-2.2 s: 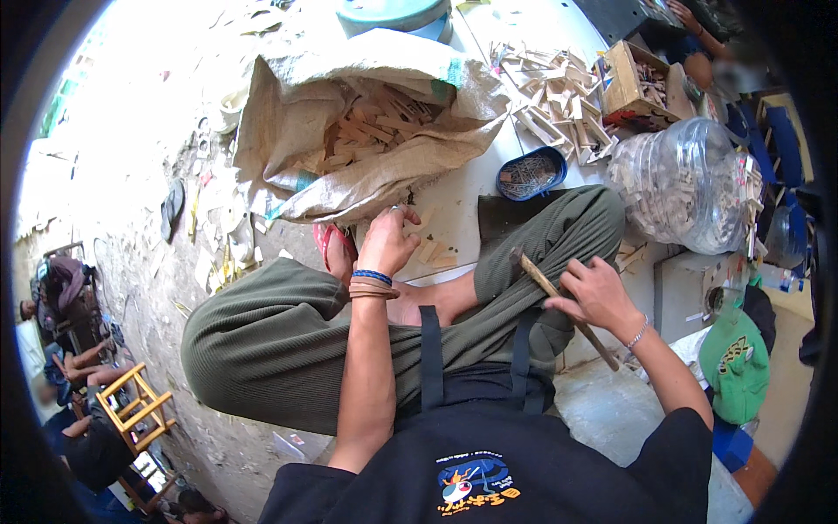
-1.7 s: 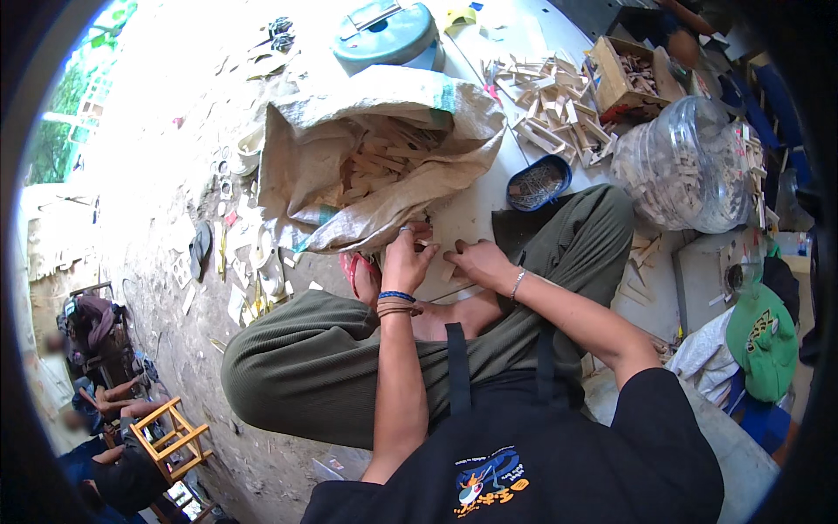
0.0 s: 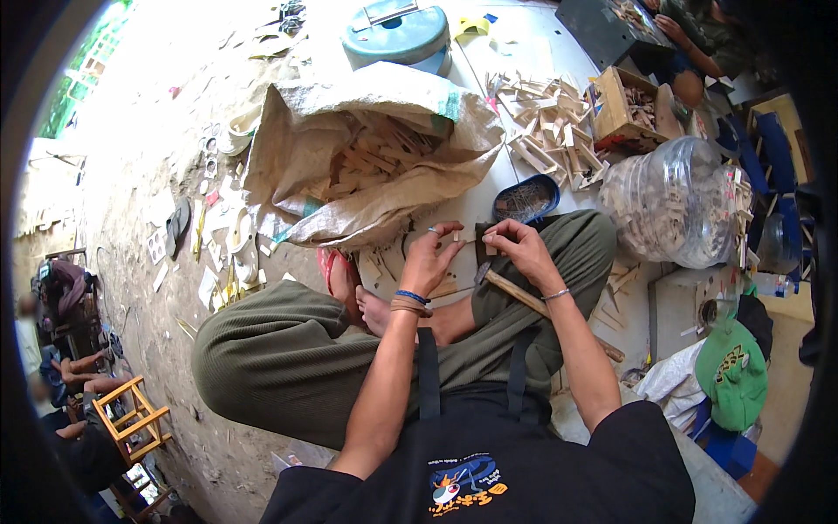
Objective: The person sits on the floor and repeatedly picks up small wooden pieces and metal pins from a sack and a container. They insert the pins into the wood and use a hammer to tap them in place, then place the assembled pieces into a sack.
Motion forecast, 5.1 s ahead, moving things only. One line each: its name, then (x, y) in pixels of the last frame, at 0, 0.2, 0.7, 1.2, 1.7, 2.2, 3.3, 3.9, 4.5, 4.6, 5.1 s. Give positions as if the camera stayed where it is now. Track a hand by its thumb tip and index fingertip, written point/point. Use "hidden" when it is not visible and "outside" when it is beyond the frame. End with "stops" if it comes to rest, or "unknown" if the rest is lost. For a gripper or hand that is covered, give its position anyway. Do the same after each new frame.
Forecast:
left hand: (463, 246)/(459, 229) (460, 242)/(456, 225) (466, 244)/(460, 226) (465, 242)/(460, 228) (466, 241)/(462, 226) (467, 241)/(462, 224) (470, 233)/(465, 223) (466, 229)/(466, 225) (467, 227)/(469, 222) stops
right hand: (488, 239)/(487, 237) (488, 234)/(485, 232) (485, 230)/(475, 220) (475, 232)/(475, 223) (475, 231)/(476, 219) (473, 228)/(474, 213) (475, 222)/(479, 206) (492, 209)/(491, 203) (541, 211)/(542, 202) stops

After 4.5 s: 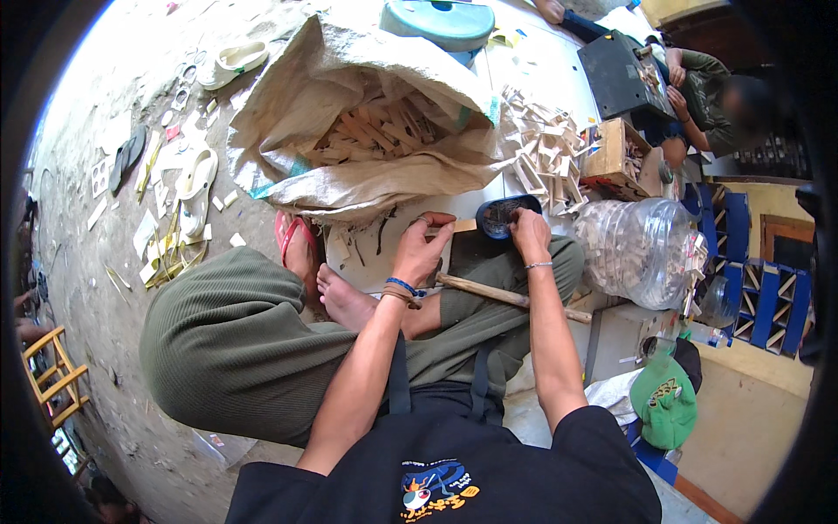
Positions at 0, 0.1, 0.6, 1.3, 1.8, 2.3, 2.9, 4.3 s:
small metal pin: hidden hidden hidden (508, 216) (470, 220) stops
left hand: (450, 226)/(450, 221) (451, 225)/(451, 221) (454, 225)/(455, 218) (453, 229)/(456, 221) (453, 231)/(456, 221) (458, 242)/(455, 219) (455, 239)/(455, 221) (463, 240)/(458, 227)
right hand: (511, 224)/(514, 217) (512, 224)/(515, 218) (513, 223)/(518, 221) (509, 216)/(513, 212) (474, 221)/(470, 218) stops

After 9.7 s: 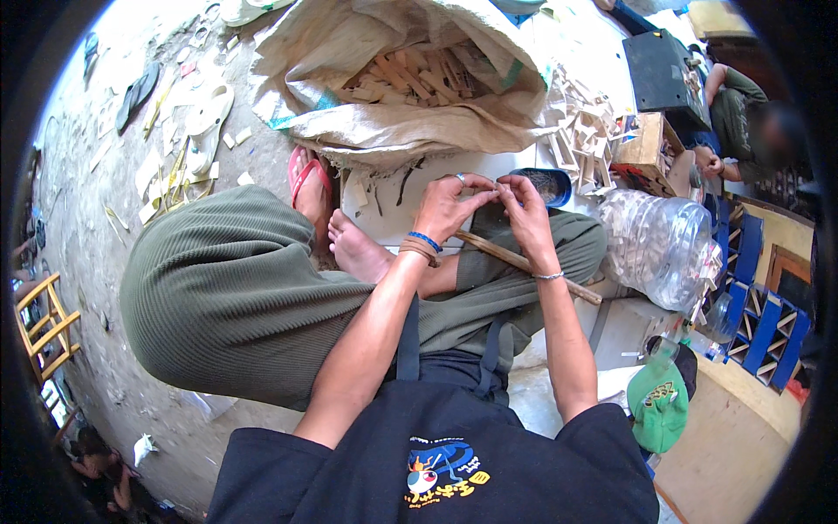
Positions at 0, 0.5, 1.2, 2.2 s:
wooden-handled hammer: (525, 265) (525, 265) (553, 272) (522, 246)
left hand: (492, 196)/(489, 188) (486, 193)/(484, 188) (472, 193)/(472, 187) (473, 194)/(470, 189)
right hand: (500, 186)/(498, 181) (503, 187)/(504, 185) (536, 274)/(547, 251) (510, 256)/(523, 220)

